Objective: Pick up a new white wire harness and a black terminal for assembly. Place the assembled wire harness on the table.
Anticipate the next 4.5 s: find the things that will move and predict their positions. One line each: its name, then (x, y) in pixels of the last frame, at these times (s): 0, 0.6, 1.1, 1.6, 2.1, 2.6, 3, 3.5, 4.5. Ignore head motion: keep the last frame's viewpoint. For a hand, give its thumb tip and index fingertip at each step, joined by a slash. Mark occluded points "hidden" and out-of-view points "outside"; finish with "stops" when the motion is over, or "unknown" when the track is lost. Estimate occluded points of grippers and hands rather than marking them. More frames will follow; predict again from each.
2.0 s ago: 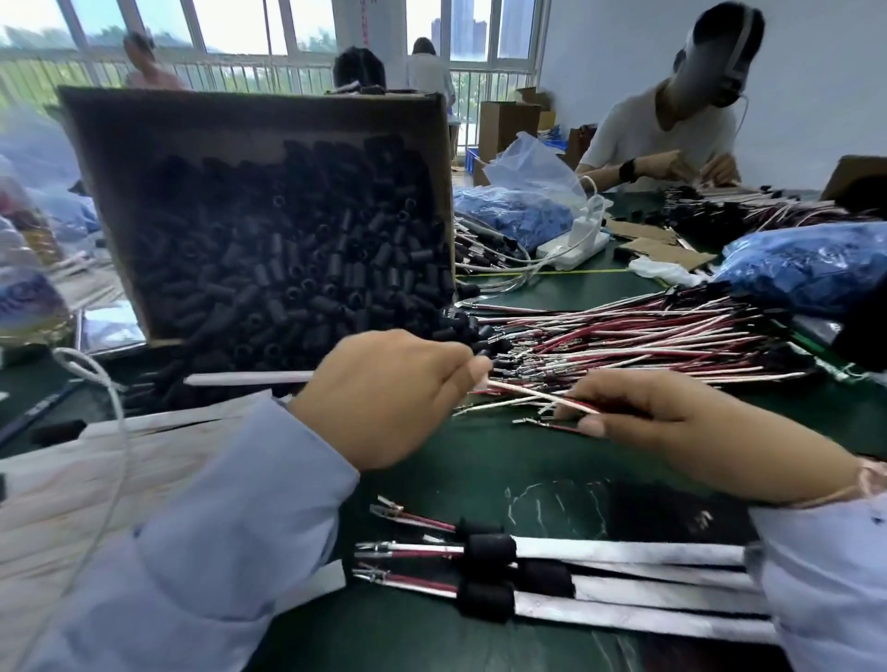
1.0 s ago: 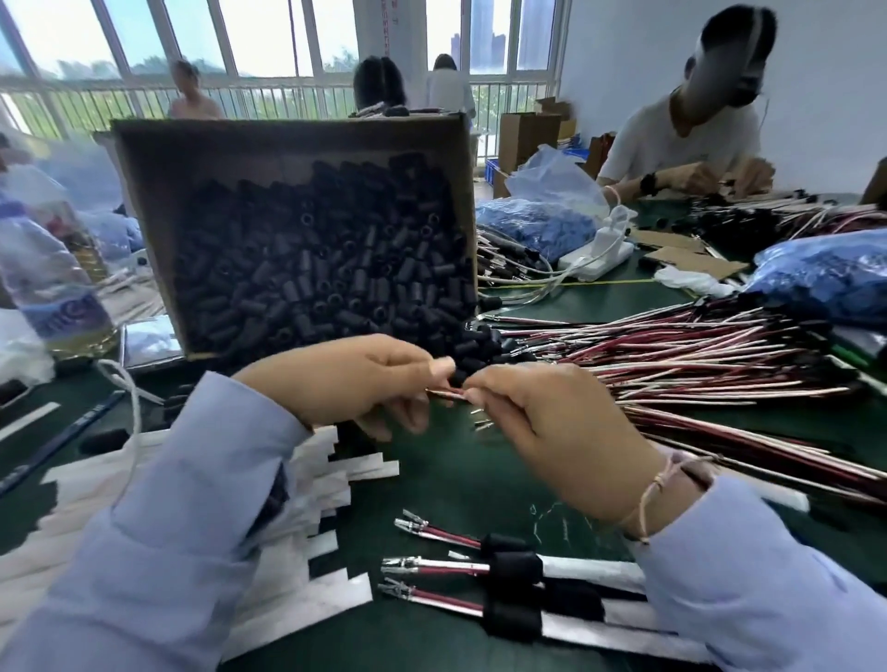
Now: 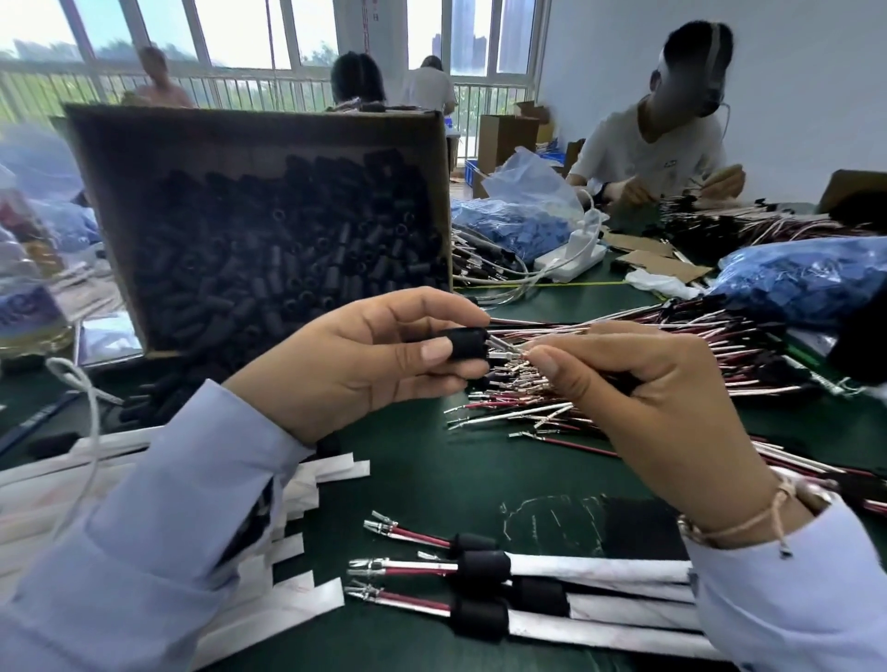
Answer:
red and white wire harness: (518, 352) (515, 354) (516, 353) (524, 373) (507, 460) (427, 518) (434, 533) (448, 559) (448, 559)
flat white sleeve: hidden hidden hidden hidden hidden (672, 559) (639, 573) stops
black cylindrical terminal cap: (466, 344) (468, 351) (476, 349) (486, 376) hidden hidden hidden (513, 569) (513, 569)
red and white wire harness: hidden hidden hidden hidden hidden (627, 433) (617, 449) (566, 443) (531, 386)
flat white sleeve: hidden hidden hidden hidden hidden hidden hidden (271, 609) (465, 380)
left hand: (449, 353)/(488, 326) (454, 359)/(496, 330) (457, 353)/(500, 323) (476, 391)/(494, 360) (495, 456)/(457, 444) (615, 643)/(586, 512) (623, 645)/(590, 530) (287, 645)/(270, 603) (473, 378)/(481, 387)
right hand: (534, 356)/(520, 342) (533, 357)/(504, 352) (541, 347)/(497, 349) (516, 385)/(481, 343) (519, 467)/(531, 477) (640, 442)/(665, 448) (629, 475)/(682, 476) (602, 459)/(581, 464) (559, 384)/(548, 336)

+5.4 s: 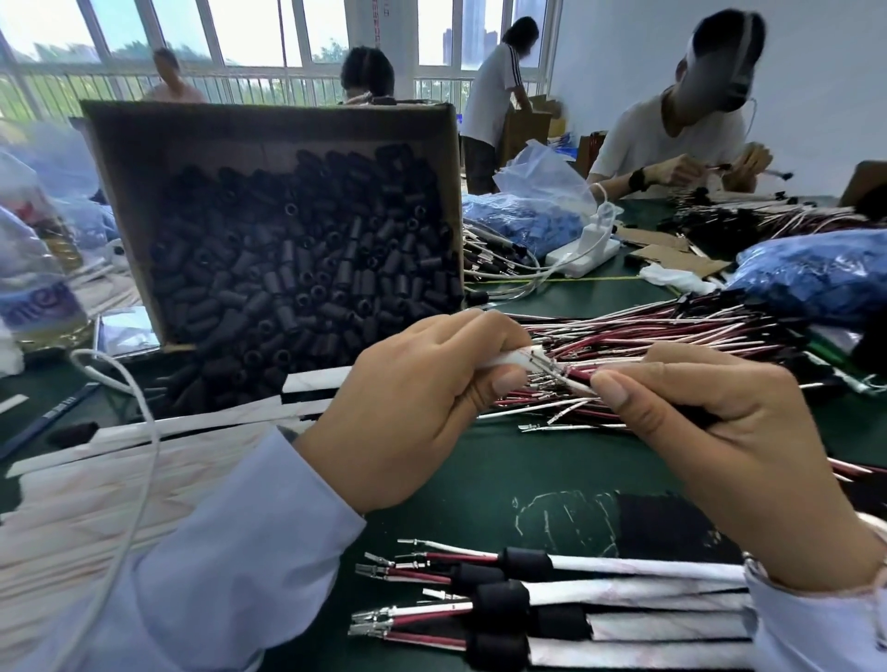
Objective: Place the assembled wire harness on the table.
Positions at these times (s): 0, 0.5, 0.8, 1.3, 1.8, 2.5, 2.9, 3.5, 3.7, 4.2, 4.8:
red and white wire harness: (575, 380) (576, 395) (581, 374) (591, 364) (566, 384) (551, 405) (613, 415) (400, 420) (402, 408) (506, 381) (469, 397)
flat white sleeve: (402, 371) (394, 362) (398, 373) (499, 369) (509, 376) (272, 397) (566, 424) (687, 504) (682, 485) (675, 472) (669, 461)
left hand: (521, 351)/(520, 347) (520, 363)/(512, 357) (509, 358)/(509, 359) (520, 364)/(520, 362) (526, 373)/(501, 381) (483, 381)/(441, 396) (590, 445)/(539, 431) (401, 425)/(368, 443) (377, 414)/(363, 422) (349, 421)/(362, 415) (384, 422)/(375, 416)
right hand: (603, 389)/(573, 386) (612, 409)/(583, 412) (617, 395)/(592, 378) (617, 386)/(606, 358) (583, 402)/(571, 372) (609, 433)/(614, 447) (620, 412)/(605, 412) (406, 415)/(393, 406) (425, 383)/(435, 407) (508, 396)/(522, 413) (475, 401)/(467, 397)

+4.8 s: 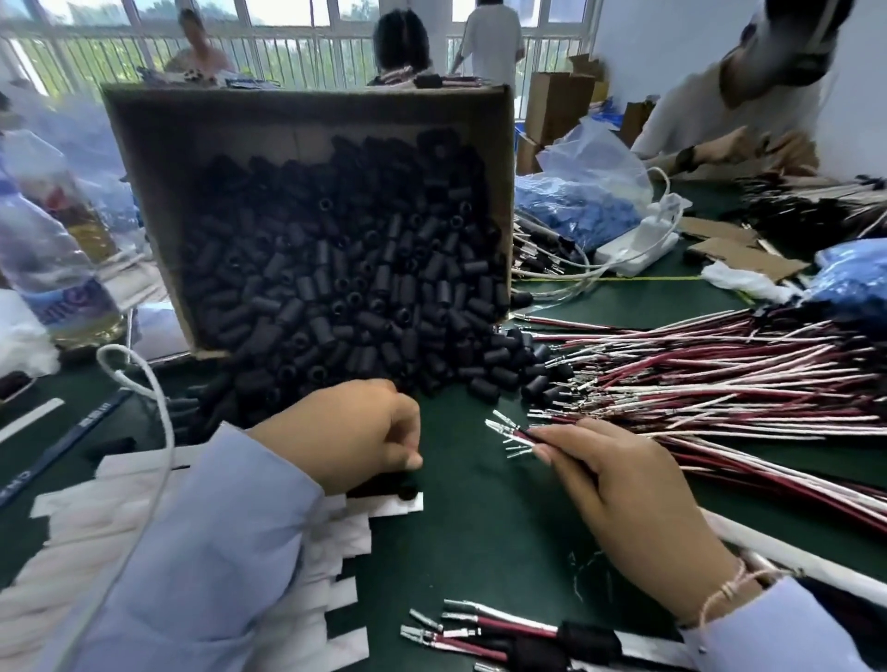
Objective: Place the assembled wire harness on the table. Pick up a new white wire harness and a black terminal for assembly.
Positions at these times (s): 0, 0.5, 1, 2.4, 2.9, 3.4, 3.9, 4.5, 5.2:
red and white wire harness: (524, 436) (548, 429) (548, 404) (551, 530) (483, 594) (498, 602) (513, 610) stops
flat white sleeve: (776, 550) (816, 581) (842, 569) outside (790, 631) (678, 625) stops
black cylindrical terminal cap: (396, 485) (487, 375) (504, 380) (600, 531) (615, 614) (585, 618) stops
red and white wire harness: hidden hidden hidden hidden (782, 448) (823, 442) outside (523, 507) (541, 485)
flat white sleeve: hidden hidden hidden hidden hidden hidden hidden (319, 653) (372, 506)
left hand: (428, 458)/(418, 450) (496, 395)/(486, 373) (502, 379)/(531, 368) (543, 533)/(493, 543) outside (794, 596)/(751, 419) (702, 470)/(638, 487) outside/(322, 665) (366, 521)/(394, 499)
right hand: (533, 447)/(521, 436) (563, 432)/(537, 426) (562, 431)/(551, 393) (561, 554)/(575, 543) (880, 464)/(881, 459) outside outside (535, 509)/(520, 515) (559, 480)/(543, 488)

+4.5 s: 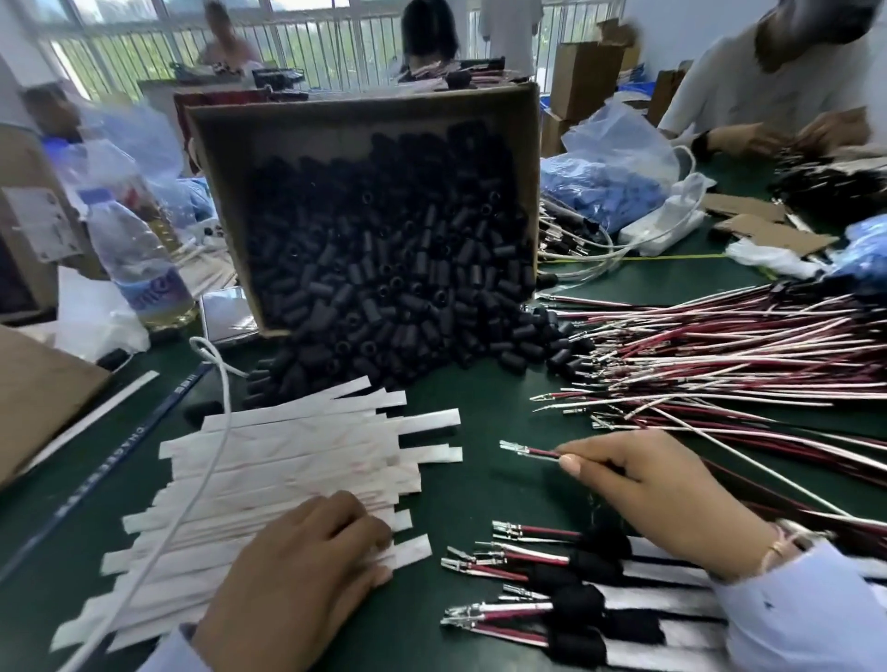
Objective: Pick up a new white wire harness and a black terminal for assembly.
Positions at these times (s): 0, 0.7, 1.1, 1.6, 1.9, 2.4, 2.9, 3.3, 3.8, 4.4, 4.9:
red and white wire harness: (547, 454) (563, 434) (575, 382) (583, 377) (590, 381) (595, 384) (584, 399) (589, 401) (574, 462) (526, 442) (577, 446)
flat white sleeve: (388, 557) (430, 440) (534, 378) (522, 385) (533, 367) (536, 379) (540, 396) (350, 385) (419, 431) (798, 531) (848, 529)
left hand: (396, 577)/(390, 567) (428, 448)/(445, 437) (551, 373)/(539, 372) (557, 401)/(525, 389) (550, 355)/(533, 380) (554, 369)/(531, 391) (561, 399)/(521, 414) (517, 386)/(468, 386) (608, 493)/(551, 460) (533, 381)/(498, 422) (526, 355)/(515, 341)
right hand: (557, 455)/(545, 462) (577, 427)/(565, 439) (588, 383)/(577, 384) (612, 385)/(589, 363) (615, 388)/(592, 373) (620, 391)/(596, 375) (601, 395)/(582, 395) (639, 423)/(636, 439) (553, 482)/(547, 451) (548, 455)/(544, 462) (577, 438)/(576, 430)

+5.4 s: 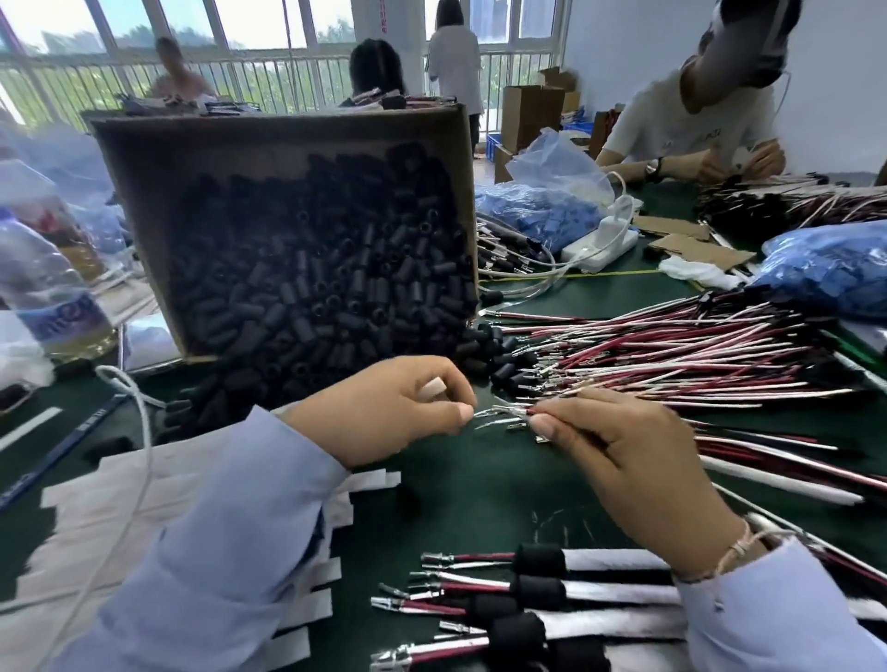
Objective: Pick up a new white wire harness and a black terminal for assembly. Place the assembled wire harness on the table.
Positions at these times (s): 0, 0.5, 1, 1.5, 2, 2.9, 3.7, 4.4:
red and white wire harness: (520, 413) (508, 463) (498, 445) (520, 413) (518, 424) (489, 464) (431, 491) (481, 527)
flat white sleeve: (776, 481) (736, 520) (733, 520) (762, 514) (773, 513) (759, 540) (645, 527) (639, 569)
black cylindrical terminal cap: hidden (388, 505) (435, 459) (466, 396) (478, 419) (537, 474) (531, 509) (525, 540)
red and white wire harness: hidden hidden hidden hidden hidden hidden (599, 425) (568, 368)
flat white sleeve: (430, 388) (217, 437) (403, 417) (409, 378) (424, 394) (484, 445) (381, 504) hidden
left hand: (476, 412)/(478, 414) (383, 510)/(373, 473) (427, 477)/(434, 453) (463, 382)/(464, 396) (483, 399)/(469, 416) (569, 475)/(528, 459) (591, 541)/(569, 498) (487, 356)/(522, 342)
right hand: (529, 411)/(521, 413) (508, 457)/(513, 461) (498, 443)/(482, 435) (537, 418)/(512, 420) (533, 425)/(508, 424) (514, 486)/(498, 463) (609, 436)/(624, 446) (599, 381)/(579, 369)

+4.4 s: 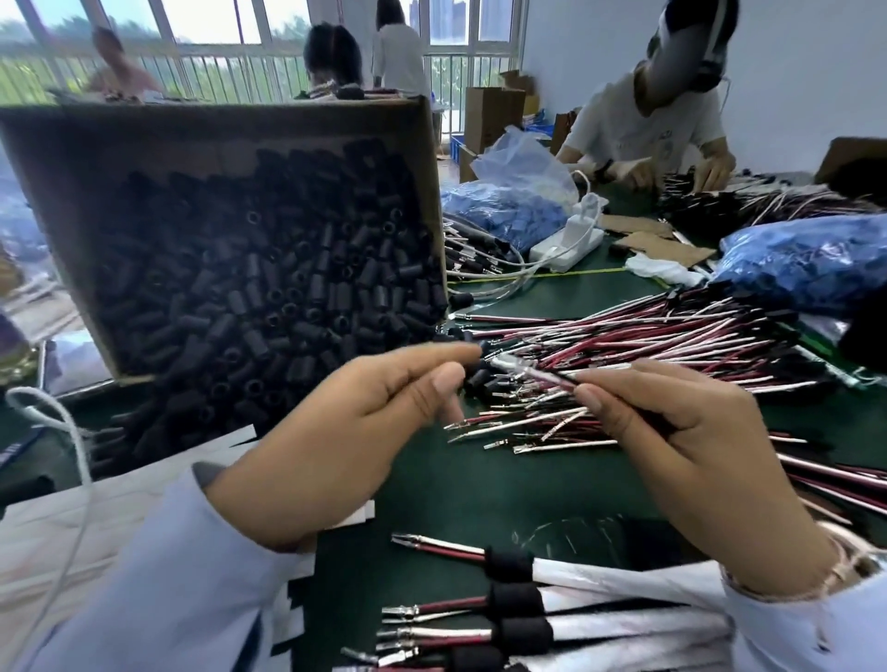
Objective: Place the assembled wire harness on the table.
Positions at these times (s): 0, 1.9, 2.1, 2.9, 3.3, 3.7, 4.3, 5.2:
red and white wire harness: (547, 377) hidden (585, 493) (485, 466) (465, 479) (482, 438) (533, 380) (539, 404)
flat white sleeve: hidden hidden (481, 496) (345, 466) (531, 502) (734, 541) (786, 534) (819, 535)
black cylindrical terminal cap: hidden hidden hidden hidden hidden (255, 352) (468, 390) (477, 398)

